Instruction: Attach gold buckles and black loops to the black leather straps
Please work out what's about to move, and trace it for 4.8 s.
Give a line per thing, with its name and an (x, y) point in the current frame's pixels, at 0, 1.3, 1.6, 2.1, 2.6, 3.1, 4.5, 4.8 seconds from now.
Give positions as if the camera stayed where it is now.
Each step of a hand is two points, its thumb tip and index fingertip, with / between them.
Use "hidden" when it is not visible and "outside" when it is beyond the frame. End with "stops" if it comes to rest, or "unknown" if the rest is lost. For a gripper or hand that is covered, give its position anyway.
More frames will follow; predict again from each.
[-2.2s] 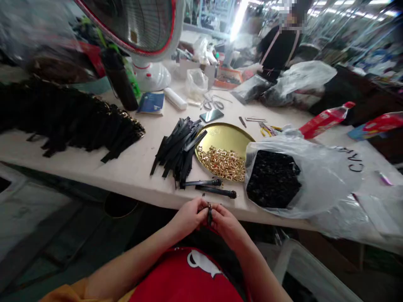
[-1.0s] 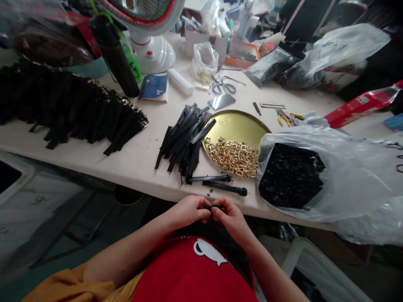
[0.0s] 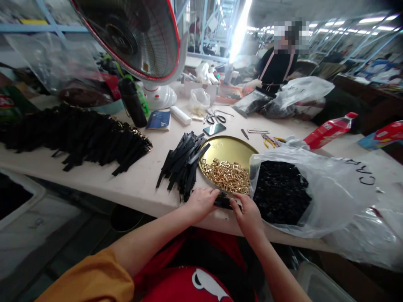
black leather strap: hidden (184, 141) (184, 139) (215, 227) (205, 223) (205, 213) (202, 212) (204, 206)
black leather strap: hidden hidden (167, 136) (160, 158) stops
right hand: (231, 203)/(231, 198) (224, 198)/(223, 196) (226, 196)/(225, 194) (230, 199)/(227, 199) (271, 185)/(276, 180) (268, 188)/(270, 188) (245, 177)/(243, 175) (241, 176)/(237, 169)

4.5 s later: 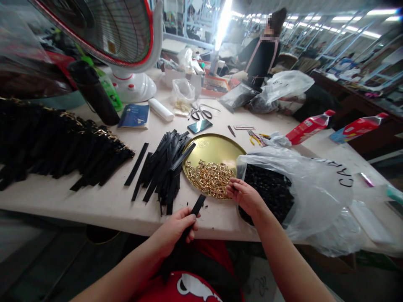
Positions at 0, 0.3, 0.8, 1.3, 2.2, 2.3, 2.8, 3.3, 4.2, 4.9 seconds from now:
black leather strap: (185, 232) (188, 224) (191, 214) (198, 217) (200, 217) (199, 215) (195, 201) (191, 199) (196, 217) (206, 222)
gold buckle: hidden hidden hidden hidden hidden (233, 181) (204, 201) (200, 207) (199, 213) (206, 226)
small black loop: (231, 185) (229, 179) (210, 189) (206, 211) hidden hidden hidden hidden hidden hidden
left hand: (199, 216)/(199, 218) (200, 211)/(200, 213) (201, 204)/(202, 208) (198, 217)/(199, 226) (200, 219)/(199, 225) (199, 217)/(198, 223) (207, 205)/(202, 209) (200, 204)/(195, 209) (201, 220)/(204, 223) (207, 227)/(203, 236)
right hand: (232, 184)/(230, 180) (228, 183)/(224, 174) (213, 191)/(208, 184) (208, 209)/(205, 206) (234, 183)/(233, 184) (233, 182)/(232, 185) (203, 201)/(206, 207) (198, 215)/(199, 214) (204, 214)/(202, 209) (209, 220)/(207, 224)

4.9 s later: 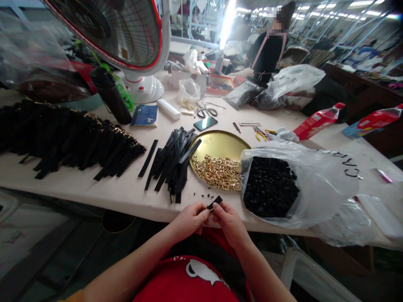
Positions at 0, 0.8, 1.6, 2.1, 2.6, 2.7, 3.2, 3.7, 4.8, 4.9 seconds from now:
black leather strap: (211, 207) (209, 205) (209, 212) (208, 211) (210, 211) (210, 210) (209, 212) (209, 211) (210, 217) (212, 218)
gold buckle: (211, 211) (208, 204) (208, 219) (210, 217) (212, 215) (210, 215) (206, 222) (208, 222) stops
left hand: (212, 210)/(208, 219) (213, 209)/(208, 212) (205, 210)/(202, 217) (206, 208)/(204, 215) (212, 215)/(208, 218) (211, 213)/(207, 216) (207, 213)/(203, 220) (205, 214)/(203, 219) (211, 218)/(207, 226) (211, 218)/(208, 226)
right hand: (213, 204)/(212, 209) (212, 203)/(210, 206) (212, 211)/(212, 216) (206, 216)/(207, 217) (213, 210)/(212, 211) (211, 212)/(210, 212) (206, 216)/(206, 213) (209, 213)/(209, 215) (213, 220)/(212, 221) (212, 223)/(211, 221)

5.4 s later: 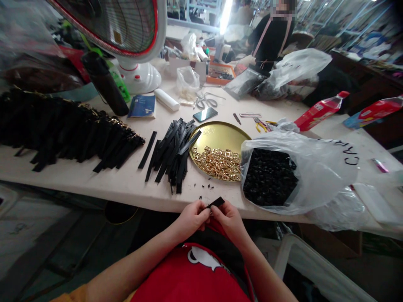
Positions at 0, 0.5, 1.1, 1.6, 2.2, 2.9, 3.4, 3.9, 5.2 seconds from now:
black leather strap: (213, 205) (209, 206) (210, 202) (206, 192) (208, 193) (206, 199) (204, 203) (204, 201) (209, 202)
gold buckle: hidden hidden hidden hidden hidden (205, 201) (208, 199) (216, 197) hidden
small black loop: hidden hidden hidden (257, 167) (215, 189) (210, 200) (209, 205) (210, 198) hidden
left hand: (212, 209)/(207, 214) (211, 208)/(206, 213) (213, 202)/(212, 202) (214, 191)/(210, 198) (210, 195)/(209, 202) (203, 203)/(207, 192) (206, 203)/(204, 199) (206, 205)/(205, 203) (210, 206)/(211, 210)
right hand: (211, 208)/(211, 209) (211, 208)/(214, 213) (225, 197)/(222, 197) (255, 167)/(255, 171) (216, 190)/(219, 189) (213, 197)/(208, 199) (209, 202)/(206, 204) (209, 195)/(215, 196) (210, 211)/(203, 200)

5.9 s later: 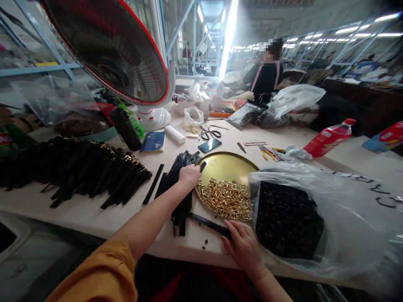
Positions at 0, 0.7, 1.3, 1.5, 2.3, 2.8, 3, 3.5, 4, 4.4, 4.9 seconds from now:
black leather strap: (195, 176) (204, 232) (214, 269) (212, 251) (214, 237) (214, 245) (213, 244) (216, 242) (209, 233) (207, 224) (205, 230)
gold buckle: hidden hidden hidden hidden hidden hidden hidden hidden (241, 213) (229, 224) (215, 238)
small black loop: hidden hidden (277, 216) (272, 217) (230, 230) (224, 243) (221, 242) (223, 237) hidden hidden hidden
left hand: (201, 175)/(198, 173) (216, 223)/(222, 211) (221, 268)/(229, 244) (225, 249)/(228, 244) (217, 240)/(223, 243) (214, 244)/(214, 254) (212, 243)/(211, 253) (215, 247)/(219, 238) (210, 236)/(212, 238) (215, 231)/(213, 232) (213, 236)/(211, 232)
right hand: (225, 237)/(224, 221) (278, 215)/(275, 209) (278, 215)/(283, 218) (272, 216)/(275, 219) (233, 233)/(231, 225) (225, 243)/(223, 237) (223, 244)/(222, 237) (222, 240)/(221, 237) (244, 212)/(246, 213) (233, 228)/(230, 226) (217, 247)/(217, 231)

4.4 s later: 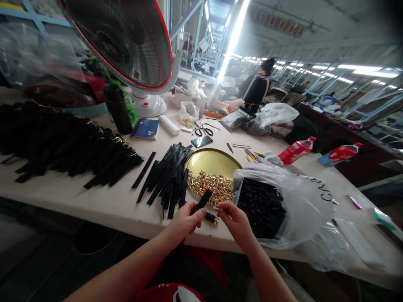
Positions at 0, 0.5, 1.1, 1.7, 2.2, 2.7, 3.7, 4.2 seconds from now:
black leather strap: (198, 206) (195, 210) (199, 217) (199, 222) (201, 228) (205, 229) (205, 217) (202, 223)
gold buckle: (216, 207) (204, 217) (204, 223) (201, 220) (203, 229) (199, 225) hidden hidden
left hand: (206, 210)/(203, 213) (203, 215)/(201, 213) (204, 224)/(204, 219) (201, 226)/(203, 229) (204, 230)/(200, 237) (208, 232)/(196, 238) (211, 220)/(210, 223) (207, 224)/(205, 229)
right hand: (219, 211)/(217, 209) (206, 224)/(205, 212) (204, 224)/(203, 219) (203, 223)/(204, 221) (207, 225)/(205, 229) (207, 232)/(208, 232) (245, 200)/(241, 199) (256, 194)/(258, 194)

